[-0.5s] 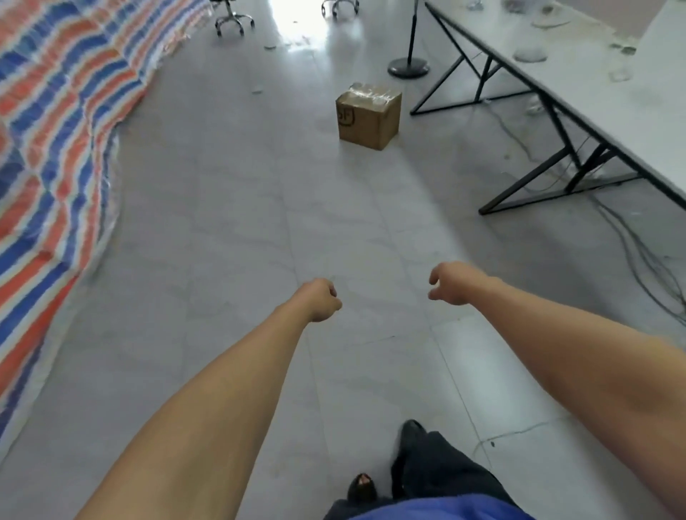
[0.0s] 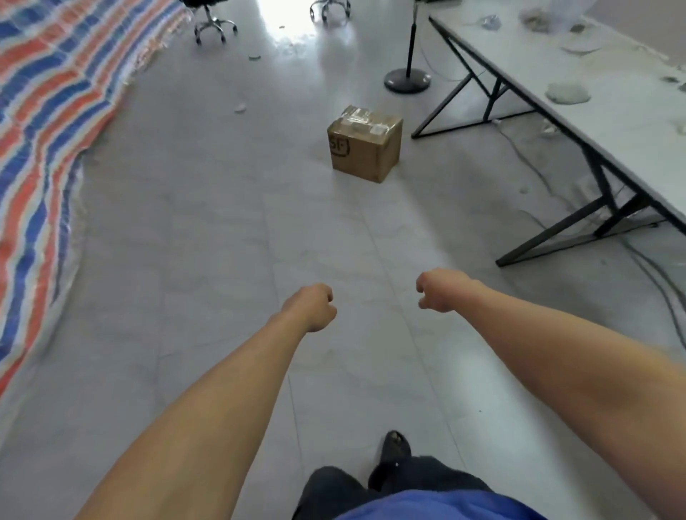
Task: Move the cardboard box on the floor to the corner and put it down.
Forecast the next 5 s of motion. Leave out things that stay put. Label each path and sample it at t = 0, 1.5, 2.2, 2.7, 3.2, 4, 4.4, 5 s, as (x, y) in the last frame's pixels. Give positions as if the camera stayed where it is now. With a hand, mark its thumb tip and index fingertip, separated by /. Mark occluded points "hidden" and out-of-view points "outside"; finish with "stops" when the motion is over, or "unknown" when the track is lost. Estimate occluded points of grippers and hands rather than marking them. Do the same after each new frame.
taped brown cardboard box with white labels: (364, 144) (364, 144) (364, 144) (361, 143) (355, 125) (350, 141) (347, 121) (296, 109)
left hand: (330, 305)/(327, 296) (353, 68)/(351, 75) (359, 104)/(360, 105) (367, 139)/(371, 152) (333, 106)/(337, 113) (333, 130)/(337, 146) (327, 104)/(332, 119) (286, 78)/(297, 94)
right hand: (421, 304)/(427, 295) (396, 61)/(397, 64) (392, 88)/(393, 91) (386, 118)/(394, 125) (363, 87)/(372, 98) (353, 111)/(362, 119) (342, 80)/(351, 89) (277, 42)/(284, 58)

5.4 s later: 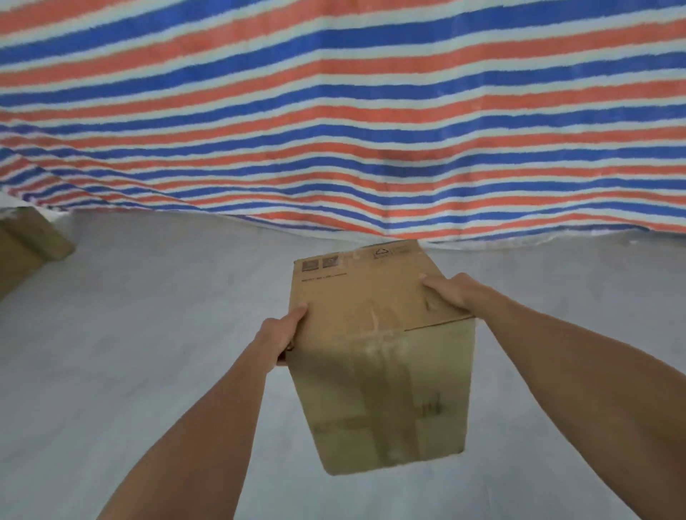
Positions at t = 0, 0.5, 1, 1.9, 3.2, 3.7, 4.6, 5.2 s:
taped brown cardboard box with white labels: (381, 354) (250, 268) (113, 261) outside outside outside outside outside
left hand: (306, 303)/(300, 330) (173, 235)/(173, 261) (19, 247)/(23, 269) outside outside outside outside outside
right hand: (418, 272)/(439, 291) (250, 196)/(270, 202) (95, 201)/(124, 206) outside outside outside outside outside

